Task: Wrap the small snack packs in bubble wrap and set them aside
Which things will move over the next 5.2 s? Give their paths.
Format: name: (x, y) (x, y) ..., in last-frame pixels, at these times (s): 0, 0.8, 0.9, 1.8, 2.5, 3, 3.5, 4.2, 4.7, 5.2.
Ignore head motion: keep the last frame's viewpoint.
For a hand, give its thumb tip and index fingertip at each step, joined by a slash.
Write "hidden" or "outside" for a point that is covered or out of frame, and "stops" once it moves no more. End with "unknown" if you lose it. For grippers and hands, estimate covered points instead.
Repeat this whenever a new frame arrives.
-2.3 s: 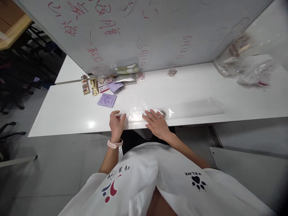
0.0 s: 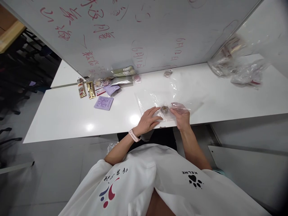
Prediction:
clear plastic wrap sheet: (166, 105) (152, 108) (149, 108) (150, 112) (153, 113) (151, 111) (151, 110) (150, 103) (149, 100) (151, 99)
left hand: (159, 122)/(162, 119) (161, 126)/(163, 120) (160, 126)/(162, 121) (137, 114)/(120, 111) (149, 125)/(154, 119) (153, 130)/(153, 118) (148, 120)/(148, 116) (149, 113)/(151, 106) (147, 99)/(145, 101) (151, 104)/(151, 97)
right hand: (170, 108)/(173, 106) (157, 115)/(150, 114) (157, 115)/(151, 113) (152, 126)/(148, 113) (154, 125)/(151, 116) (165, 133)/(155, 118) (162, 118)/(154, 112) (156, 103)/(154, 100) (152, 100)/(158, 104) (152, 97)/(153, 95)

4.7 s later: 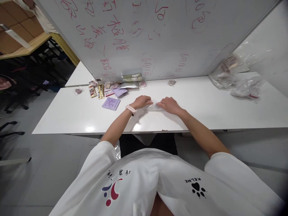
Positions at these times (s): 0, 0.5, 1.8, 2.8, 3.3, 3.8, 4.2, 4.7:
clear plastic wrap sheet: (154, 104) (156, 104) (258, 79) hidden hidden hidden hidden hidden
crinkled clear plastic wrap sheet: hidden hidden hidden hidden (250, 59) (263, 5) (150, 103) (143, 112)
left hand: (152, 103)/(150, 104) (155, 108)/(156, 101) (151, 104)/(152, 100) (151, 102)/(152, 100) (152, 102)/(153, 99) (153, 99)/(152, 98) (130, 102)/(137, 104) (132, 108)/(130, 104)
right hand: (156, 104)/(162, 108) (157, 101)/(157, 100) (268, 73)/(273, 69) (252, 58)/(254, 57) (276, 43)/(260, 54) (182, 92)/(177, 85) (150, 126)/(145, 127) (153, 115)/(156, 107)

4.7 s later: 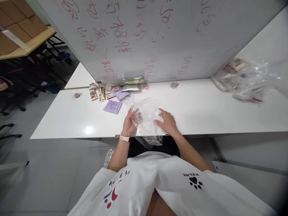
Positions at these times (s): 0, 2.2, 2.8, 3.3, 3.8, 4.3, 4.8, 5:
crinkled clear plastic wrap sheet: (147, 117) (158, 115) (158, 115) (158, 115) (158, 115) (158, 115) (158, 115) (160, 117)
purple patterned packet: (113, 107) (113, 107) (110, 94) (123, 91) (151, 101) (160, 120) stops
purple packet: (122, 95) (122, 95) (122, 95) (125, 93) (152, 95) (163, 119) hidden hidden
left hand: (135, 112)/(133, 107) (133, 114)/(133, 112) (108, 99)/(105, 93) (121, 100)/(124, 98) (140, 99)/(137, 104) (155, 122)/(152, 114) (159, 131)/(155, 119) (136, 140)/(136, 142)
right hand: (157, 118)/(159, 110) (188, 122)/(187, 122) (161, 114)/(159, 107) (160, 113)/(159, 107) (161, 113)/(159, 106) (173, 106)/(169, 103) (177, 119)/(173, 118) (206, 139)/(202, 148)

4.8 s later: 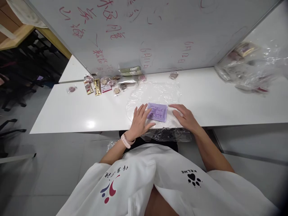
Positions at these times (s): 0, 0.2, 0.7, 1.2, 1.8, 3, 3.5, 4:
crinkled clear plastic wrap sheet: (155, 110) (156, 110) (156, 107) (157, 105) (157, 103) (152, 104) (155, 104) (151, 103)
purple patterned packet: (158, 112) (156, 113) (156, 113) (155, 109) (156, 107) (157, 104) (156, 103) (152, 102)
left hand: (155, 124)/(151, 112) (132, 133)/(132, 135) (135, 118)/(136, 126) (151, 121)/(156, 107) (149, 106)/(146, 109) (155, 110)/(157, 99) (159, 112)/(155, 99) (153, 107)/(143, 94)
right hand: (174, 112)/(170, 111) (203, 131)/(198, 140) (189, 116)/(186, 123) (163, 116)/(162, 105) (166, 106)/(166, 111) (163, 99)/(165, 97) (160, 106)/(164, 101) (156, 101)/(157, 99)

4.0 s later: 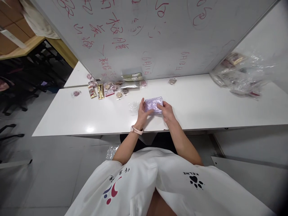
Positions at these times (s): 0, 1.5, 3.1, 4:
crinkled clear plastic wrap sheet: (152, 106) (218, 89) (218, 86) (218, 86)
purple patterned packet: (153, 105) (218, 89) (218, 86) (218, 86)
left hand: (154, 110)/(144, 97) (152, 119)/(153, 114) (151, 118)/(153, 113) (146, 115)/(145, 109)
right hand: (156, 104)/(158, 102) (222, 92)/(221, 96) unknown

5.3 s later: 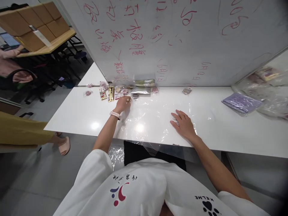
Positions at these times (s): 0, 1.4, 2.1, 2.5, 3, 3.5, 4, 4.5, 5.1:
smooth clear plastic wrap sheet: (158, 123) (166, 122) (148, 122) (138, 118) (138, 121) (162, 122) (149, 122) (146, 120) (146, 119)
round brown snack in clear wrapper: hidden (174, 118) (167, 124) (151, 127) (163, 134) (175, 140) (165, 136) (155, 131) (152, 126)
round tan snack in clear wrapper: (128, 99) (162, 129) (162, 129) hidden hidden hidden hidden (141, 135) (139, 129)
left hand: (128, 103)/(130, 98) (154, 149)/(162, 140) (154, 151)/(149, 132) (142, 136)/(146, 137) (151, 144)/(150, 132) (163, 143)/(169, 137) (142, 142)/(147, 138) (139, 134)/(133, 141) (158, 142)/(158, 128)
right hand: (172, 121)/(171, 114) (218, 150)/(209, 156) (165, 132)/(169, 139) (152, 123)/(149, 120) (156, 140)/(148, 126) (177, 145)/(174, 137) (160, 140)/(156, 136) (162, 128)/(166, 133) (161, 122)/(165, 124)

